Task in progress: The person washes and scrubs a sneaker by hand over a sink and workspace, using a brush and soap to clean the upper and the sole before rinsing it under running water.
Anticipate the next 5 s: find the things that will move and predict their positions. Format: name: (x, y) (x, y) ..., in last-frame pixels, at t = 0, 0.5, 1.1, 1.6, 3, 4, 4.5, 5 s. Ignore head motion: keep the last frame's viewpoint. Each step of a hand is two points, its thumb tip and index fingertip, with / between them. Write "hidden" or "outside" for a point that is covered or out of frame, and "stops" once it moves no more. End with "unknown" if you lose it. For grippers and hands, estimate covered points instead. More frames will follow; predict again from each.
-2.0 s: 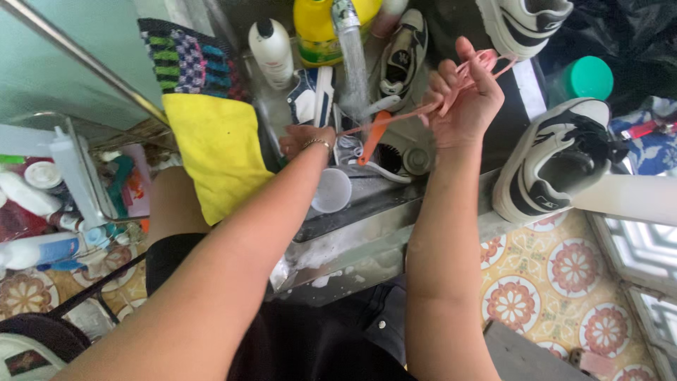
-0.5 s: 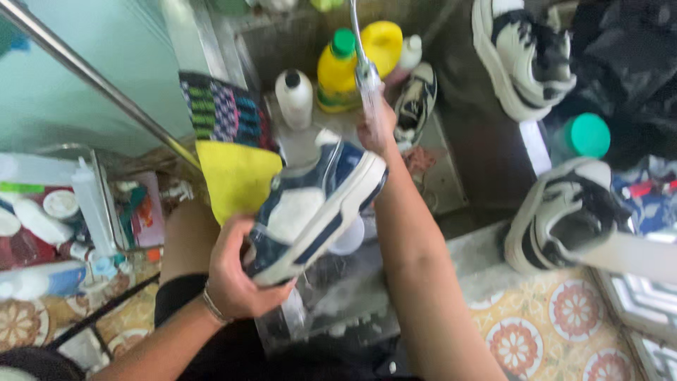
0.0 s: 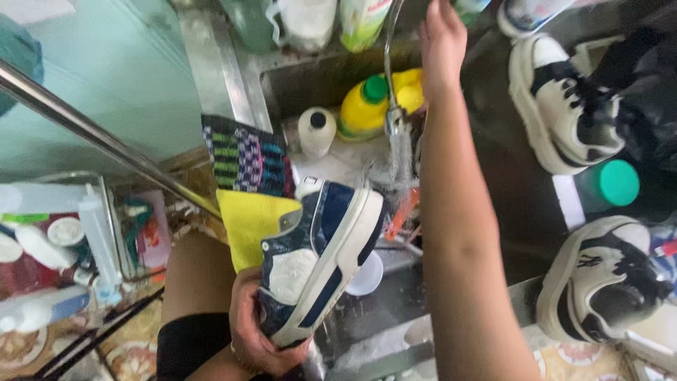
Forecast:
blue and white sneaker: (317, 259) (320, 251) (319, 254) (313, 265) (357, 350) stops
white scrub brush: (400, 246) (400, 246) (394, 234) (391, 260) (478, 356) (394, 351) outside (376, 358)
left hand: (305, 326)/(275, 277) (308, 323)/(277, 279) (306, 322)/(277, 282) (302, 329)/(265, 296) outside/(314, 334) outside/(345, 369) stops
right hand: (431, 7)/outside (422, 70)/(427, 80) (414, 247)/(418, 240) (410, 281)/(400, 255) (469, 380)/(486, 358) outside/(396, 369) outside outside

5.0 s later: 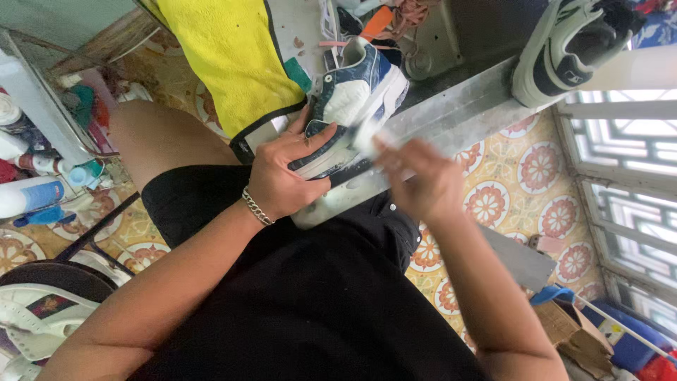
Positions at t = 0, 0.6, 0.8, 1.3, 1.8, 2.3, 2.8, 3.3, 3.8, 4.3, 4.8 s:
blue and white sneaker: (352, 106) (353, 105) (350, 104) (353, 105) (361, 106) (360, 105) (361, 121) (351, 142) (351, 143) (352, 142) (347, 137)
white scrub brush: (369, 138) (362, 150) (390, 126) (389, 148) (361, 181) (362, 180) (426, 127) (392, 143) (381, 146) (428, 112) (411, 126)
left hand: (329, 173)/(339, 124) (328, 169)/(337, 117) (339, 170)/(343, 110) (349, 181)/(357, 117) (349, 177)/(359, 116) (353, 175)/(357, 116) (323, 186)/(343, 137) (305, 202)/(328, 151) stops
right hand: (384, 164)/(381, 147) (378, 173)/(375, 152) (394, 159)/(389, 134) (390, 172)/(388, 156) (386, 190)/(377, 176) (379, 198)/(375, 181) (432, 155)/(435, 135) (413, 167)/(406, 165) (408, 176)/(398, 162) (435, 132)/(433, 122) (422, 158)/(413, 138)

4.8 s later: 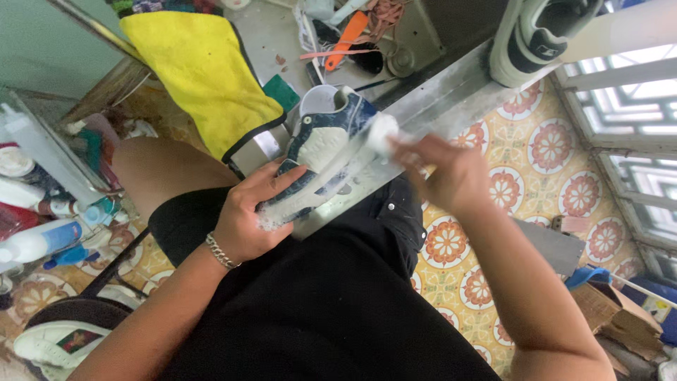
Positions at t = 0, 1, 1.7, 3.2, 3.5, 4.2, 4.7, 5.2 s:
blue and white sneaker: (323, 153) (363, 120) (342, 142) (334, 147) (331, 147) (327, 157) stops
white scrub brush: (383, 133) (433, 118) (419, 120) (393, 149) (389, 156) (433, 130) (424, 131) (415, 160)
left hand: (292, 216)/(305, 169) (401, 151)/(385, 123) (402, 163)/(382, 144) (391, 175)/(378, 150) (382, 174)/(371, 148) (380, 184)/(378, 182) (376, 190)/(376, 178) (383, 193)/(377, 183)
right hand: (400, 161)/(387, 144) (436, 146)/(446, 125) (430, 155)/(433, 123) (410, 178)/(415, 151) (416, 184)/(412, 164) (442, 155)/(447, 125) (436, 157)/(441, 130) (428, 181)/(431, 159)

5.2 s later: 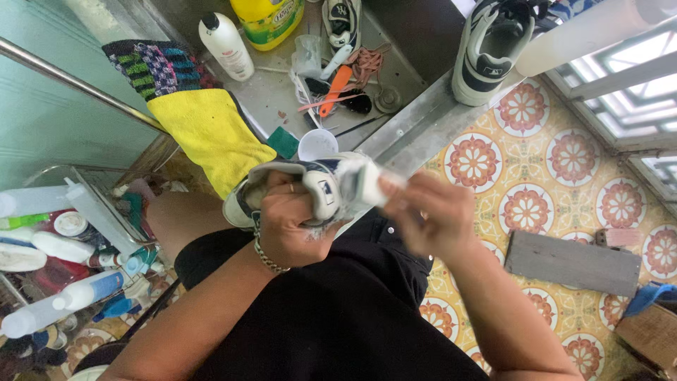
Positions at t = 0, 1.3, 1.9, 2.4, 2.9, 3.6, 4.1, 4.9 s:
blue and white sneaker: (298, 190) (301, 161) (300, 163) (297, 168) (292, 167) (294, 169) (292, 199) (293, 210)
white scrub brush: (371, 184) (349, 212) (333, 224) (334, 192) (328, 175) (299, 193) (332, 181) (356, 153)
left hand: (347, 215)/(339, 207) (334, 229)/(312, 219) (322, 241)/(297, 231) (317, 247)/(306, 230) (298, 236)/(284, 213) (294, 216)/(276, 207) (284, 234)/(269, 231) (275, 238)/(251, 236)
right hand: (387, 201)/(383, 181) (366, 230)/(360, 222) (352, 239)/(348, 226) (350, 207)/(342, 191) (341, 188)/(334, 173) (322, 206)/(311, 193) (361, 193)/(343, 185) (367, 167)/(364, 152)

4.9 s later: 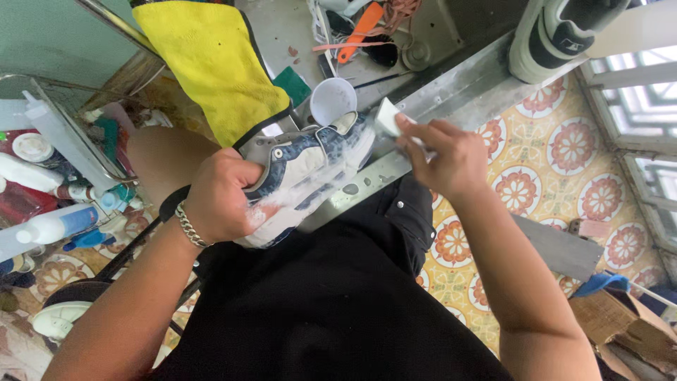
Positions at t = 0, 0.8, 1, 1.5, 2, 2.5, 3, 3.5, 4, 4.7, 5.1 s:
blue and white sneaker: (307, 175) (309, 174) (303, 177) (303, 178) (287, 163) (352, 111) (255, 160) (295, 148) (329, 128) (378, 109) (399, 116)
white scrub brush: (387, 117) (351, 171) (371, 140) (381, 130) (337, 127) (425, 82) (323, 53) (329, 93) (367, 66) (436, 60) (455, 79)
left hand: (283, 203)/(256, 199) (284, 206)/(269, 194) (284, 200)/(265, 198) (284, 198)/(265, 204) (245, 165)/(266, 156) (299, 156)/(290, 117) (220, 169)/(228, 110) (301, 127)/(298, 74) (291, 19)/(334, 37) (406, 131)/(411, 53) (417, 143)/(426, 62)
right hand: (397, 136)/(398, 118) (370, 189)/(366, 174) (397, 161)/(381, 144) (398, 151)/(390, 131) (352, 157)/(350, 132) (372, 137)/(374, 109) (351, 78)/(342, 53) (349, 119)/(348, 111) (388, 116)/(392, 75) (460, 93)/(466, 52) (479, 105)/(484, 79)

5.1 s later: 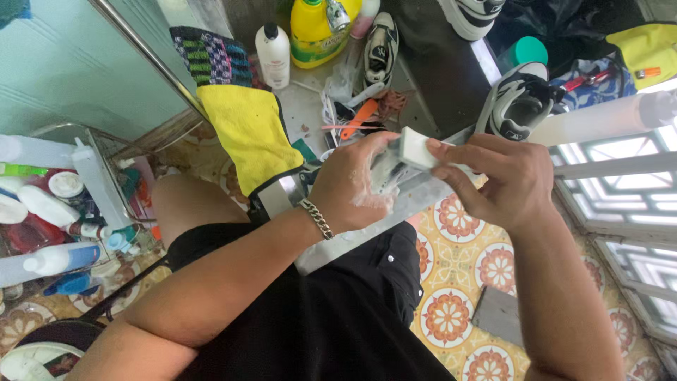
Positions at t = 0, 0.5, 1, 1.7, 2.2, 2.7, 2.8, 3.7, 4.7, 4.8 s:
blue and white sneaker: (381, 171) (379, 166) (327, 189) (295, 204) (297, 230) (301, 225) (297, 230) (294, 220) stops
white scrub brush: (417, 149) (379, 176) (364, 181) (322, 189) (353, 179) (293, 224) (324, 202) (307, 237) (322, 239) (347, 196)
left hand: (394, 190)/(399, 137) (394, 191)/(406, 139) (333, 168)/(316, 154) (298, 215)/(289, 161) (285, 273)/(271, 215) (283, 272)/(268, 217) (278, 274)/(265, 220) (269, 260)/(261, 215) (268, 258)/(260, 218) (274, 261)/(264, 220)
right hand: (433, 167)/(435, 150) (409, 198)/(407, 175) (365, 200)/(369, 182) (335, 216)/(340, 197) (349, 203)/(353, 184) (326, 256)/(316, 236) (338, 228)/(340, 225) (330, 263)/(326, 243) (343, 257)/(338, 251) (358, 214)/(357, 197)

